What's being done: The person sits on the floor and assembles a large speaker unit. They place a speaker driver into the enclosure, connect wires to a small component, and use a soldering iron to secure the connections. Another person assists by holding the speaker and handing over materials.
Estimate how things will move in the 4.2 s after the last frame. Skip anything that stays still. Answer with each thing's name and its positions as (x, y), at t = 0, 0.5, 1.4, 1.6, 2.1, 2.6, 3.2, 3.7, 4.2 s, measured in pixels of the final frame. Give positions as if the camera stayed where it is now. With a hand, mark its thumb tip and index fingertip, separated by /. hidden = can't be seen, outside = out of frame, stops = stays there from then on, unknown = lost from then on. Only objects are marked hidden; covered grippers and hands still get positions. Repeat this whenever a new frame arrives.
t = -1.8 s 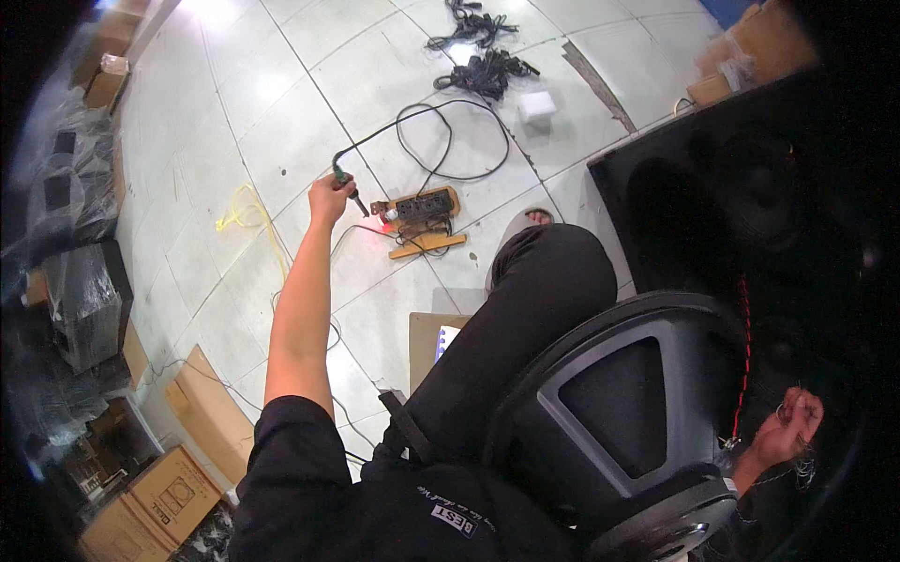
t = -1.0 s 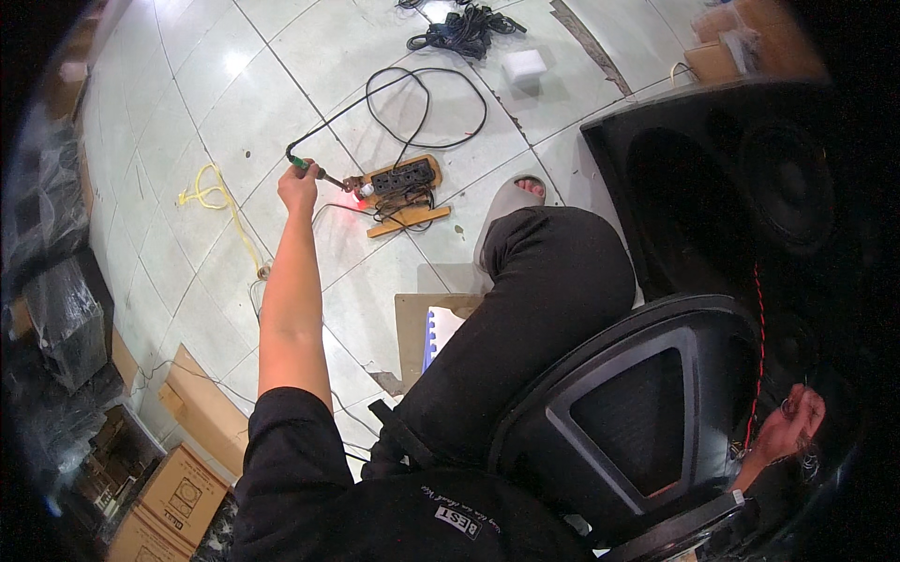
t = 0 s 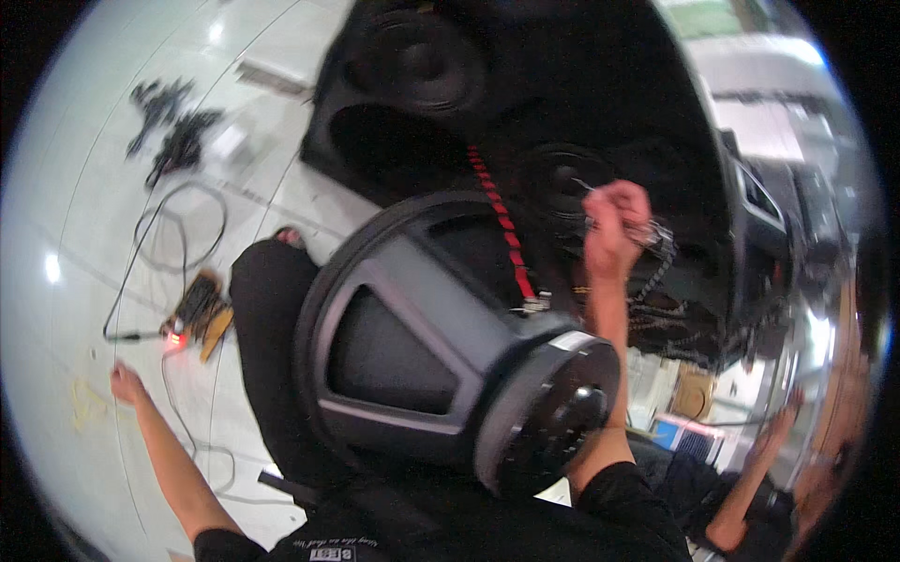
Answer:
bundle of silver solder wire: (641, 233) (610, 241) (686, 78) (732, 119) stops
large black woofer driver: (450, 344) (450, 344) (490, 357) (452, 353) (454, 334) (458, 355) (452, 349) (446, 354) (407, 300)
left hand: (119, 357)/(121, 367) (166, 362)/(174, 374) (422, 428)/(417, 404) (412, 464)/(395, 440) (440, 461)/(435, 395) (428, 465)/(400, 449) (458, 452)/(456, 442) (369, 352)/(371, 345) (314, 230)/(334, 233)
right hand: (596, 193)/(606, 190) (600, 229)/(611, 230) (692, 111)/(697, 103) (720, 130)/(747, 108) (571, 352)/(577, 343) (565, 344)/(556, 324) (558, 336)/(549, 326) (531, 328)/(526, 322) (447, 269)/(464, 246)

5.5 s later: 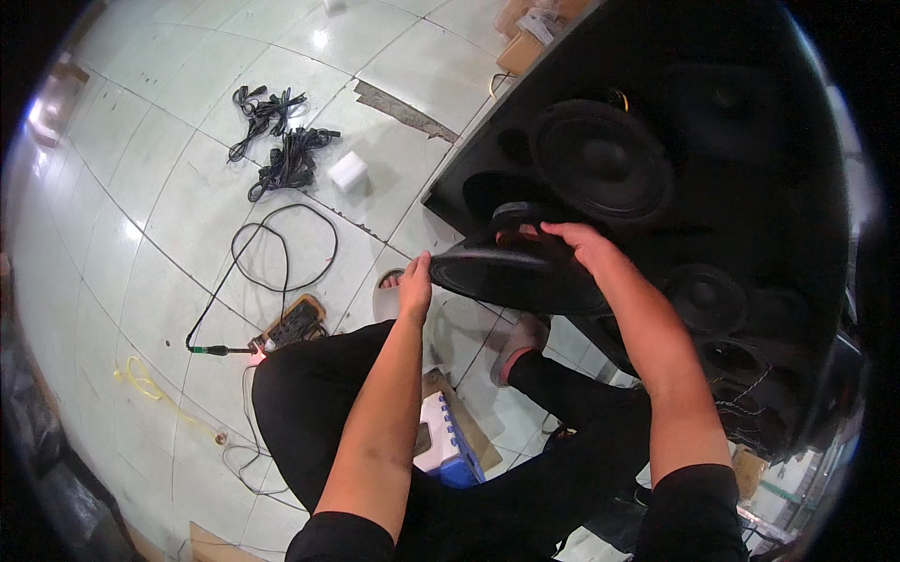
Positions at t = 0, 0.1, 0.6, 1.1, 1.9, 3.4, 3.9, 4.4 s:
large black woofer driver: (520, 270) (519, 265) (512, 265) (507, 250) (523, 256) stops
black-and-white twisted wire: (755, 380) (755, 380) (755, 380) (755, 380) (755, 380) (767, 375) (729, 336) (731, 354)
left hand: (428, 253)/(422, 257) (424, 243)/(419, 245) (425, 232)/(420, 236) (420, 221)/(408, 222) (276, 333)/(254, 274) (585, 468)/(594, 441) (605, 425)/(606, 399) (612, 424)/(610, 394)
right hand: (538, 221)/(534, 232) (540, 212)/(536, 222) (538, 205)/(548, 199) (545, 172)/(569, 152) (633, 455)/(655, 430) (719, 379)/(727, 366) (732, 316)/(719, 303) (711, 336)/(704, 328)

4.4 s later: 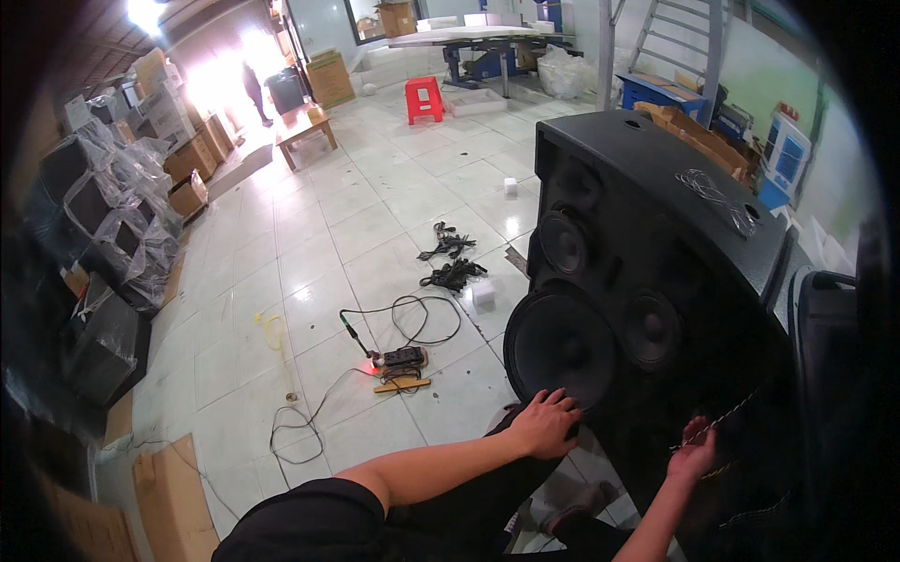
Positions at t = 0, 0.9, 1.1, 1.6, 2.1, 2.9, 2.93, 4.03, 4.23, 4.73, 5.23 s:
small horn tweeter with round silver magnet: hidden (556, 523) (550, 506) (571, 479) (598, 496) (630, 519) (626, 524) (634, 514) (641, 509) (629, 518) (638, 510)
black-and-white twisted wire: (720, 419) (739, 430) (739, 430) (739, 434) (746, 451) (732, 422) (734, 422) (743, 432) (741, 428) (740, 427) (735, 420)
left hand: (572, 440)/(577, 413) (578, 495)/(587, 520) (559, 500)/(581, 486) (565, 513)/(586, 445) (585, 529)/(619, 467) (604, 542)/(655, 509) (599, 541)/(652, 514) (606, 525)/(651, 519) (614, 512)/(657, 515) (604, 507)/(649, 528) (669, 485)/(677, 478)
right hand: (713, 426)/(705, 418) (523, 560)/(536, 546) (551, 550)/(565, 531) (700, 429)/(681, 429) (703, 486)/(702, 472) (690, 491)/(687, 486) (688, 491)/(686, 486) (700, 477)/(699, 468) (699, 474)/(695, 466) (698, 471)/(695, 461) (686, 472)/(690, 461)

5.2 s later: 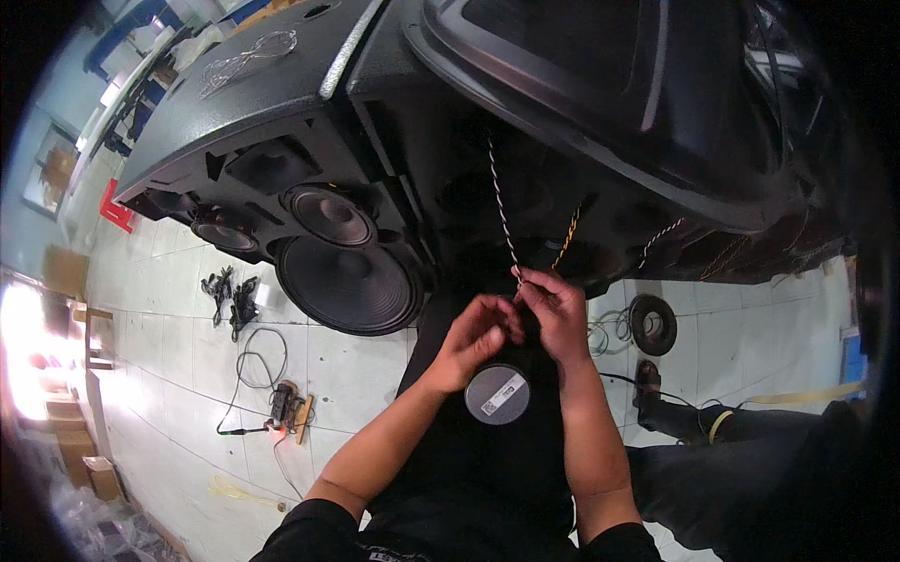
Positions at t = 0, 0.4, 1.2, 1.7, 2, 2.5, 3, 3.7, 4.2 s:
black-and-white twisted wire: (501, 208) (506, 196) (485, 208) (485, 209) (490, 205) (478, 207) (482, 205) (460, 201) (464, 198)
left hand: (502, 336)/(515, 308) (517, 262)/(524, 258) (498, 258)/(510, 262) (510, 259)/(515, 262) (512, 259)/(515, 262) (500, 257)/(505, 257) (501, 257)/(507, 260) (490, 259)/(493, 258) (487, 257)/(489, 255)
right hand: (525, 285)/(518, 270) (531, 283)/(529, 269) (533, 280)/(536, 275) (551, 271)/(549, 266) (550, 267)/(543, 285) (537, 277)/(538, 279) (537, 274)/(537, 286) (524, 275)/(528, 288) (516, 279)/(518, 276)

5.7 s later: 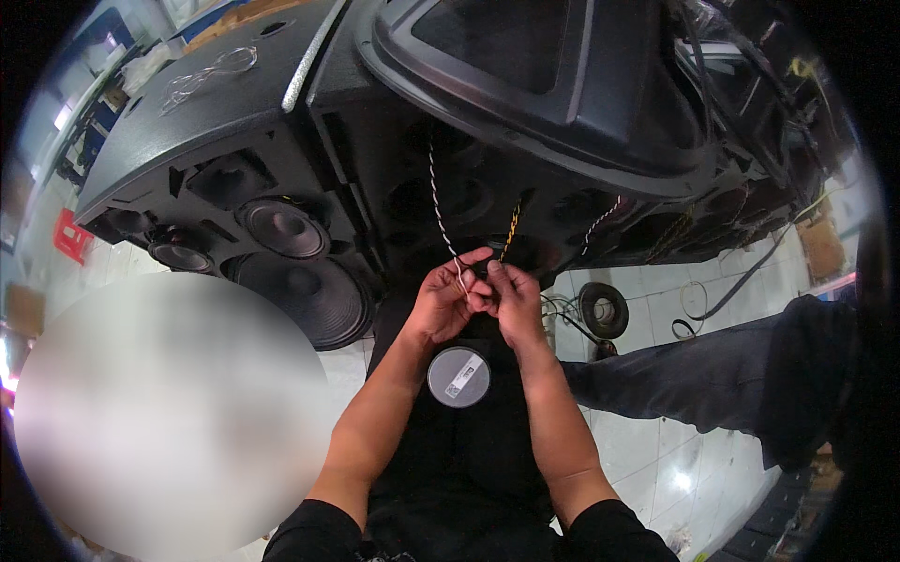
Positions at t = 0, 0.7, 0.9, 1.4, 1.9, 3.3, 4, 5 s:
black-and-white twisted wire: (437, 215) (437, 210) (418, 209) (408, 211) (436, 206) (450, 214) (438, 203) (446, 210)
left hand: (467, 270)/(484, 252) (468, 268)/(473, 270) (456, 272)/(461, 270) (439, 265)/(439, 266) (453, 267)/(461, 261) (460, 266)/(470, 261) (465, 262)/(467, 256) (455, 257)/(463, 255)
right hand: (495, 263)/(487, 284) (481, 270)/(482, 277) (474, 270)/(471, 272) (455, 266)/(461, 270) (473, 283)/(467, 270) (470, 265)/(473, 270) (476, 261)/(483, 260) (490, 252)/(494, 251)

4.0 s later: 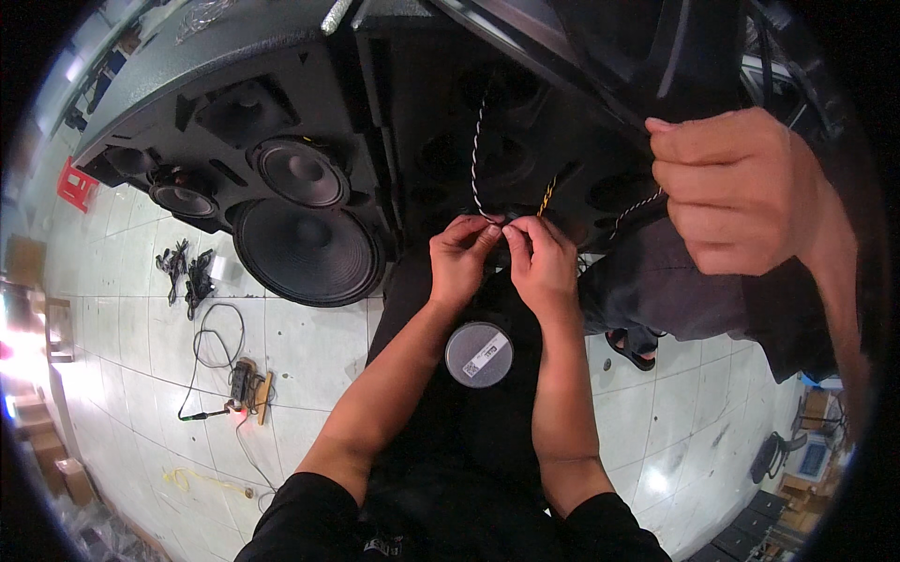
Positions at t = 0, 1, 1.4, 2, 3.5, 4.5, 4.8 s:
black-and-white twisted wire: (474, 162) (482, 170) (528, 180) (492, 160) (488, 157) (480, 165) (489, 166)
left hand: (494, 228)/(497, 221) (484, 221)/(493, 219) (497, 222)/(492, 212) (511, 217)/(515, 211) (492, 224)/(504, 220) (473, 222)/(483, 221) (481, 224)/(493, 208)
right hand: (509, 227)/(515, 228) (523, 220)/(527, 220) (545, 221)/(547, 212) (506, 237)/(507, 237) (515, 235)/(515, 235) (525, 242)/(528, 240) (549, 233)/(551, 232)

